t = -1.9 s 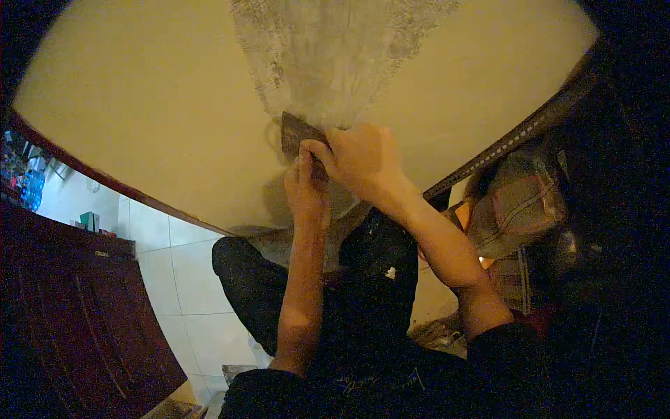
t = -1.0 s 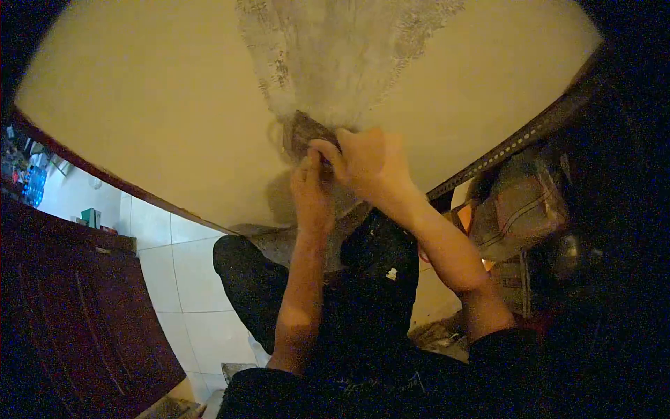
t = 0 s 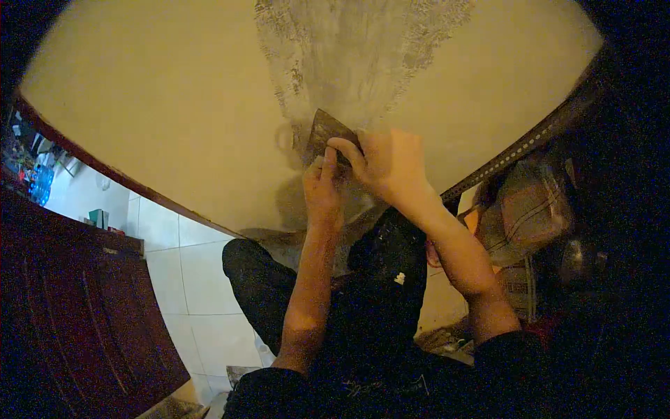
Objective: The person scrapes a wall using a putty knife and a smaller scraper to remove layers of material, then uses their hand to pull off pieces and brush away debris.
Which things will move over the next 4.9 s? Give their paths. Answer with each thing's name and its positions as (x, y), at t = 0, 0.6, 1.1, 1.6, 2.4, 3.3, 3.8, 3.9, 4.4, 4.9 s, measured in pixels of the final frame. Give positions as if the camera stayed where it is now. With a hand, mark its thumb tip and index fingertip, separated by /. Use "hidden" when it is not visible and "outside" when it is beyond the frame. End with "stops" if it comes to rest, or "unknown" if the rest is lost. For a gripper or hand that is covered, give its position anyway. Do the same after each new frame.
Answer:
wide putty knife with wooden handle: (335, 138) (295, 127) (341, 170) (331, 183) (313, 174) (319, 188) (318, 182) (319, 182) (320, 179) (318, 168)
left hand: (324, 149)/(342, 157) (293, 146)/(308, 144) (319, 166)/(325, 173) (318, 184)/(323, 188) (296, 171)/(302, 177) (304, 178)/(311, 181) (294, 169)/(297, 175) (296, 166)/(302, 173) (298, 164)/(306, 169) (296, 150)/(304, 166)
right hand: (332, 142)/(363, 148) (292, 135)/(323, 137) (337, 195)/(346, 201) (328, 202)/(330, 216) (303, 185)/(307, 181) (323, 208)/(328, 227) (318, 208)/(327, 228) (318, 203)/(324, 226) (319, 205)/(328, 227) (318, 190)/(328, 210)

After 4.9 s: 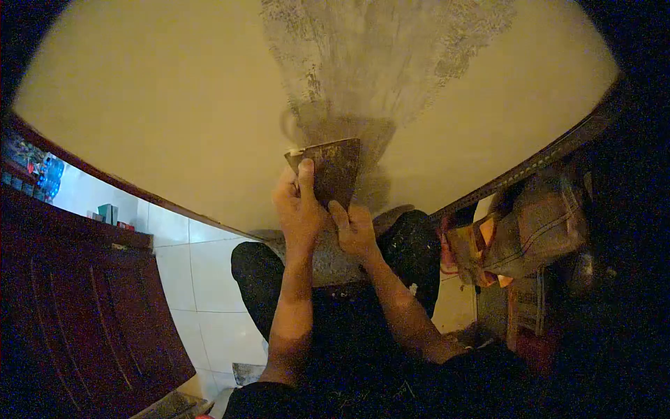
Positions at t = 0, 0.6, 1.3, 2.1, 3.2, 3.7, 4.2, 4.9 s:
wide putty knife with wooden handle: (331, 179) (325, 178) (297, 214) (278, 197) (303, 197) (305, 196) (294, 186) (346, 189)
left hand: (308, 162)/(316, 177) (301, 160)/(307, 178) (279, 214)/(285, 209) (258, 193)/(264, 190) (288, 192)/(288, 194) (288, 191)/(291, 193) (276, 176)/(285, 182) (335, 186)/(338, 196)
right hand: (330, 201)/(339, 220) (328, 201)/(334, 222) (304, 231)/(309, 247) (274, 212)/(275, 205) (300, 207)/(301, 199) (301, 207)/(304, 199) (293, 193)/(298, 188) (346, 204)/(350, 191)

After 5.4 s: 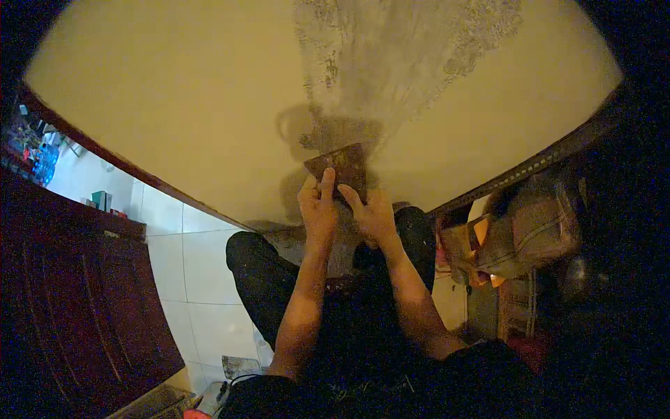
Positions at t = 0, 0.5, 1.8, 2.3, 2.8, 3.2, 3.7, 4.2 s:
wide putty knife with wooden handle: (343, 176) (337, 172) (344, 165) (345, 146) (338, 130) (336, 127) (332, 141) (330, 111)
left hand: (332, 170)/(334, 175) (323, 167)/(327, 181) (329, 158)/(332, 166) (331, 143)/(327, 145) (324, 129)/(328, 141) (320, 126)/(321, 146) (320, 145)/(313, 148) (305, 105)/(313, 118)
right hand: (342, 190)/(347, 176) (334, 183)/(339, 173) (341, 172)/(335, 175) (350, 159)/(348, 156) (329, 163)/(338, 161) (336, 150)/(341, 139) (336, 156)/(333, 162) (327, 133)/(329, 135)

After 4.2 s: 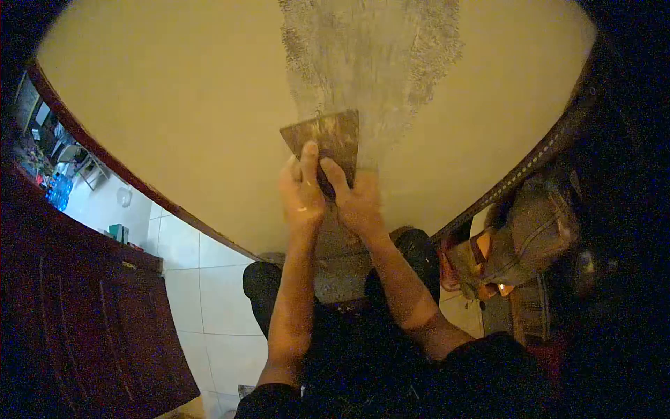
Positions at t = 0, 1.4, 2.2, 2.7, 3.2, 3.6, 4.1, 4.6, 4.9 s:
wide putty knife with wooden handle: (328, 151) (328, 158) (321, 137) (318, 119) (325, 133) (324, 127) (323, 133) (324, 118) (325, 115)
left hand: (307, 148)/(315, 157) (311, 155)/(325, 166) (300, 130)/(309, 162) (299, 111)/(310, 131) (304, 117)/(313, 141) (302, 103)/(318, 137) (299, 110)/(308, 148) (292, 85)/(304, 123) (302, 81)/(314, 123)
right hand: (326, 169)/(329, 171) (327, 170)/(327, 179) (320, 159)/(324, 171) (313, 148)/(334, 164) (330, 151)/(329, 187) (325, 145)/(323, 188) (321, 152)/(320, 186) (326, 130)/(318, 172) (322, 127)/(318, 174)

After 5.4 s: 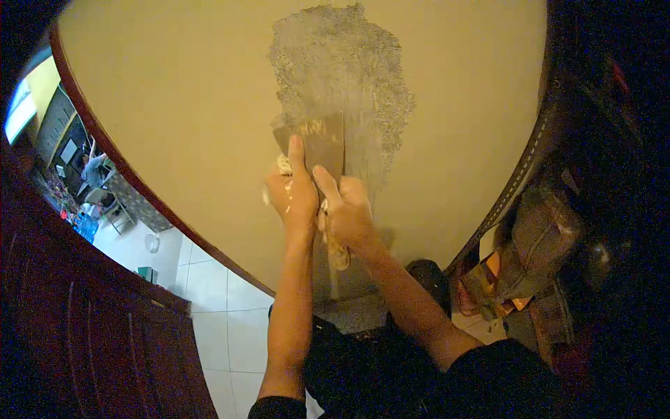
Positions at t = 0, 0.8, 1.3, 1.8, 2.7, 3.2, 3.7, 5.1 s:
wide putty knife with wooden handle: (317, 159) (316, 149) (319, 145) (314, 130) (310, 103) (303, 72) (299, 58) (369, 258)
left hand: (294, 134)/(303, 169) (293, 129)/(301, 167) (296, 122)/(307, 156) (290, 103)/(302, 143) (283, 77)/(292, 121) (279, 45)/(290, 91) (278, 39)/(287, 84) (351, 273)/(349, 261)
right hand: (315, 168)/(314, 202) (312, 161)/(315, 194) (321, 156)/(319, 191) (313, 138)/(312, 177) (308, 108)/(310, 154) (303, 84)/(303, 122) (301, 75)/(300, 115) (370, 272)/(368, 283)

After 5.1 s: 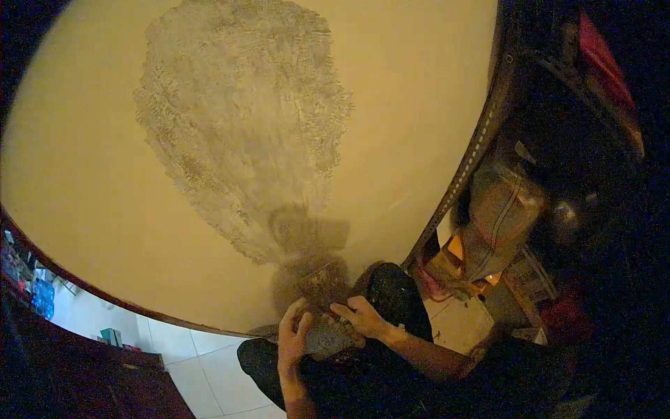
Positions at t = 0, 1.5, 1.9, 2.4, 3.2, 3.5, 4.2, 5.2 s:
wide putty knife with wooden handle: (327, 291) (347, 227) (351, 218) (350, 231) (350, 228) (351, 226) (348, 212) (349, 223)
left hand: (312, 315)/(306, 300) (345, 228)/(345, 243) (349, 215)/(345, 226) (339, 211)/(339, 225) (339, 209)/(339, 221) (340, 208)/(340, 220) (344, 199)/(339, 210) (345, 212)/(341, 218)
right hand: (332, 308)/(333, 317) (342, 249)/(337, 238) (348, 230)/(336, 239) (347, 243)/(341, 253) (346, 240)/(339, 247) (350, 233)/(343, 241) (342, 224)/(337, 231) (345, 235)/(339, 244)

